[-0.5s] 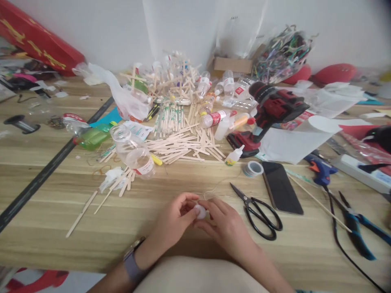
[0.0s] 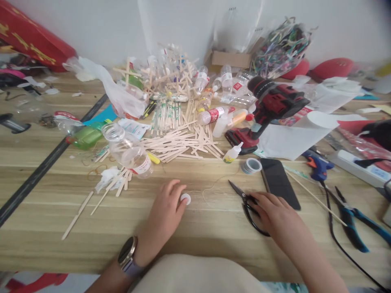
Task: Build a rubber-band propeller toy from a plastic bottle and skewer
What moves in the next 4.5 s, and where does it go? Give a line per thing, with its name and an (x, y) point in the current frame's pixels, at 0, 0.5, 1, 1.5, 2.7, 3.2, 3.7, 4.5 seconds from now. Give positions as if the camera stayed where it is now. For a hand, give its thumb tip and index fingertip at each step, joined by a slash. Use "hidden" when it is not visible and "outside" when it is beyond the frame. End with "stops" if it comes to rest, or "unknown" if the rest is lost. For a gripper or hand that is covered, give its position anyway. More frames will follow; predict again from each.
black scissors: (252, 207) (248, 215) (212, 209) (220, 192) hidden (194, 201) (198, 204) (197, 206)
left hand: (184, 197)/(187, 189) (217, 230)/(215, 216) (207, 217)/(210, 229) (191, 217)/(194, 220) (183, 203)/(183, 197) stops
right hand: (254, 202)/(248, 193) (246, 202)/(245, 205) (218, 199)/(216, 201) (214, 189)/(206, 187) unknown

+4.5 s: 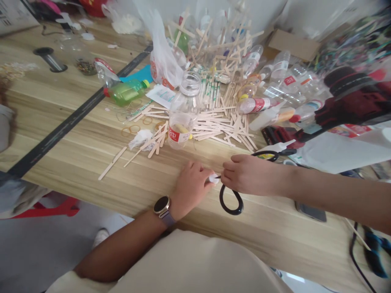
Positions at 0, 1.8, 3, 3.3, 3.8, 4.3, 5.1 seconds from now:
black scissors: (234, 187) (203, 179) (254, 195) (264, 198) (263, 203) (259, 198) (256, 190)
left hand: (213, 183)/(213, 176) (172, 155)/(175, 144) (221, 165)/(225, 179) (231, 181)/(233, 170) (233, 183)/(233, 171) (233, 182)/(230, 171) (233, 176)/(230, 171)
right hand: (226, 176)/(232, 181) (211, 186)/(217, 184) (246, 181)/(238, 187) (236, 178)/(245, 197) (237, 178)/(239, 199) (238, 181)/(243, 201) (241, 180)/(240, 195)

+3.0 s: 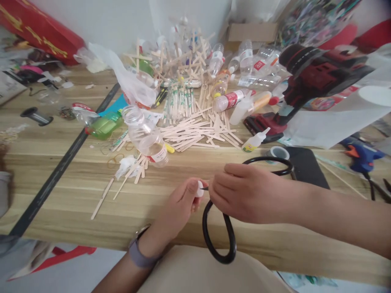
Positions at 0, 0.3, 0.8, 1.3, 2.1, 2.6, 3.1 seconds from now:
black scissors: (229, 203) (239, 205) (240, 211) (235, 206) (231, 197) (234, 209) hidden
left hand: (195, 178)/(208, 189) (203, 195)/(207, 180) (204, 197)/(207, 182) (204, 195)/(206, 182) (203, 189)/(207, 181) (202, 189)/(207, 183) (189, 181)/(206, 177)
right hand: (216, 192)/(217, 196) (209, 190)/(223, 207) (209, 190)/(219, 210) (210, 193)/(222, 212) (212, 191)/(219, 205) (214, 193)/(218, 204) unknown

